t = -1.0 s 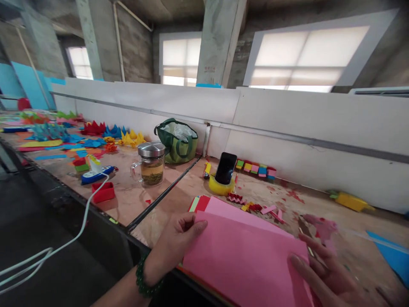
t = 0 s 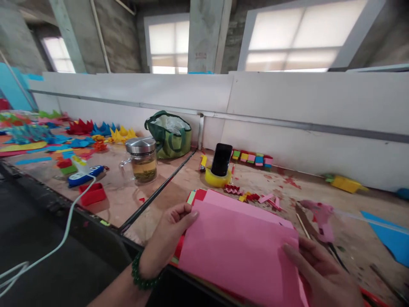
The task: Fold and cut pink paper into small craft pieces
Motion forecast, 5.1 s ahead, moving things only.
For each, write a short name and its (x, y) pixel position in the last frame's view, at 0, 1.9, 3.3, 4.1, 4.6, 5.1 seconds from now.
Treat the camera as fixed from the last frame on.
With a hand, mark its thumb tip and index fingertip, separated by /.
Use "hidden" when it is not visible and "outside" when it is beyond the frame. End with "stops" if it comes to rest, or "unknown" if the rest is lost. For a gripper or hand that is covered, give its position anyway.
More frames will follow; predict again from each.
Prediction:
pink paper sheet: (238, 253) (240, 259) (240, 261) (237, 267) (236, 262) (235, 266)
left hand: (203, 212)/(197, 218) (200, 218)/(196, 225) (199, 220)/(192, 225) stops
right hand: (285, 246)/(287, 235) (284, 246)/(291, 244) (283, 249)/(290, 246) (280, 248)/(287, 245) (278, 248)/(284, 245) (279, 246)/(282, 245)

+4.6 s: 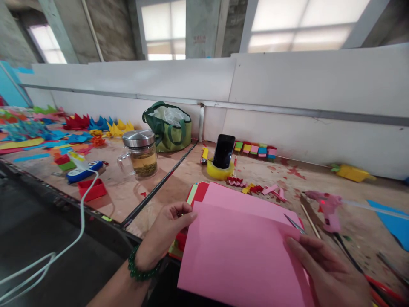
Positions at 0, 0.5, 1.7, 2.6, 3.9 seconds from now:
pink paper sheet: (242, 256) (240, 260) (246, 243) (242, 235) (237, 229)
left hand: (202, 214)/(194, 219) (202, 215)/(194, 218) (209, 199)/(202, 204) (227, 216)/(227, 218) (221, 251)/(232, 222)
right hand: (286, 241)/(291, 237) (287, 240)/(289, 237) (291, 223)/(295, 212) (267, 217)/(267, 209) (243, 267)/(225, 260)

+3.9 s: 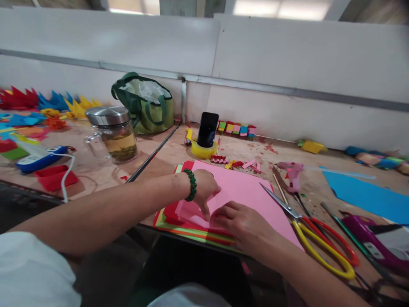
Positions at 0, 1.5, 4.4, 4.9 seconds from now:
pink paper sheet: (220, 198) (227, 207) stops
green utility knife: (350, 235) (350, 235) (351, 227) (349, 230)
left hand: (207, 218)/(216, 193) (211, 218)/(219, 193) (216, 251)/(226, 226) (225, 208)/(222, 185)
right hand: (225, 226)/(210, 224) (274, 251)/(249, 244) (356, 225)/(361, 247) unknown

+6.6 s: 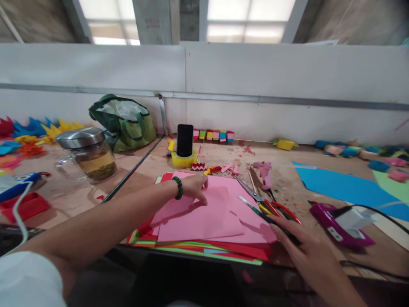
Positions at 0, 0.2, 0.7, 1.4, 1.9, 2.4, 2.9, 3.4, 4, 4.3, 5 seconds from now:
pink paper sheet: (200, 215) (201, 217) (200, 216) (206, 225) (205, 225) (205, 226) (206, 230) (205, 230) (205, 230) (207, 229) (212, 228)
green utility knife: (268, 219) (268, 216) (274, 231) (279, 267) (277, 269) (282, 272) (283, 274) (280, 272) (274, 274) (270, 277) (270, 269)
left hand: (206, 206)/(206, 190) (208, 206)/(203, 195) (211, 196)/(204, 195) (223, 236)/(235, 211) unknown
right hand: (273, 227)/(267, 218) (272, 221)/(266, 214) (273, 232)/(266, 228) (278, 270)/(268, 261) (278, 272)/(268, 266) (288, 278)/(278, 271) (282, 277)/(278, 270) (281, 278)/(277, 274) (276, 281)/(272, 276) (272, 279)/(268, 278) (277, 275)/(272, 268)

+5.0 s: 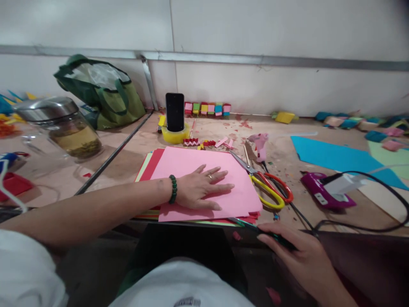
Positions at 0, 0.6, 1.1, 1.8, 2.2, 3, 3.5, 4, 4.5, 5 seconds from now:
green utility knife: (258, 229) (253, 228) (250, 229) (244, 230) (236, 228) (238, 224) (226, 225) (218, 225) (208, 223) (206, 223)
right hand: (263, 234)/(260, 229) (258, 235)/(254, 228) (253, 234)/(249, 230) (251, 233)/(245, 231) (245, 234)/(240, 231) (247, 231)/(243, 226) (238, 230)/(234, 228) (230, 230)/(225, 229) (220, 229)/(215, 229) (218, 229)/(214, 227)

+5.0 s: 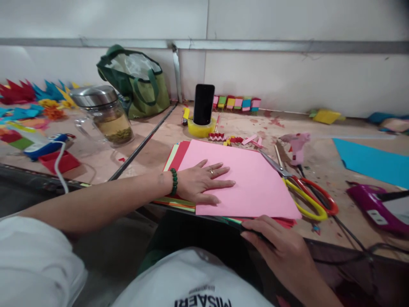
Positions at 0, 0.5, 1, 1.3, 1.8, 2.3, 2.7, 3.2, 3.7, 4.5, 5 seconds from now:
pink paper sheet: (239, 194) (239, 194) (241, 195) (239, 197) (243, 193) (232, 194) (223, 191) (226, 187) (217, 186) (202, 189) (206, 194)
pink paper half-sheet: hidden hidden hidden hidden (225, 201) (172, 146) (164, 153) stops
green utility knife: (239, 223) (230, 223) (267, 227) (326, 195) (328, 198) (328, 198) (328, 198) (328, 198) (328, 198) hidden hidden
left hand: (220, 206)/(235, 183) (220, 206)/(235, 184) (218, 210)/(235, 182) (221, 232)/(235, 190) (191, 182)/(212, 175) (159, 159)/(167, 153) (215, 213)/(221, 210) (204, 188)/(199, 194) (199, 190)/(199, 192) (216, 167)/(214, 173) (219, 175)/(216, 181)
right hand: (249, 232)/(243, 228) (239, 229)/(233, 226) (272, 233)/(268, 223) (333, 203)/(329, 190) (270, 224)/(276, 200) (261, 218)/(247, 219) (235, 214)/(229, 219) (249, 186)/(249, 172) (227, 178)/(235, 175) (224, 180)/(246, 184) (227, 176)/(238, 191)

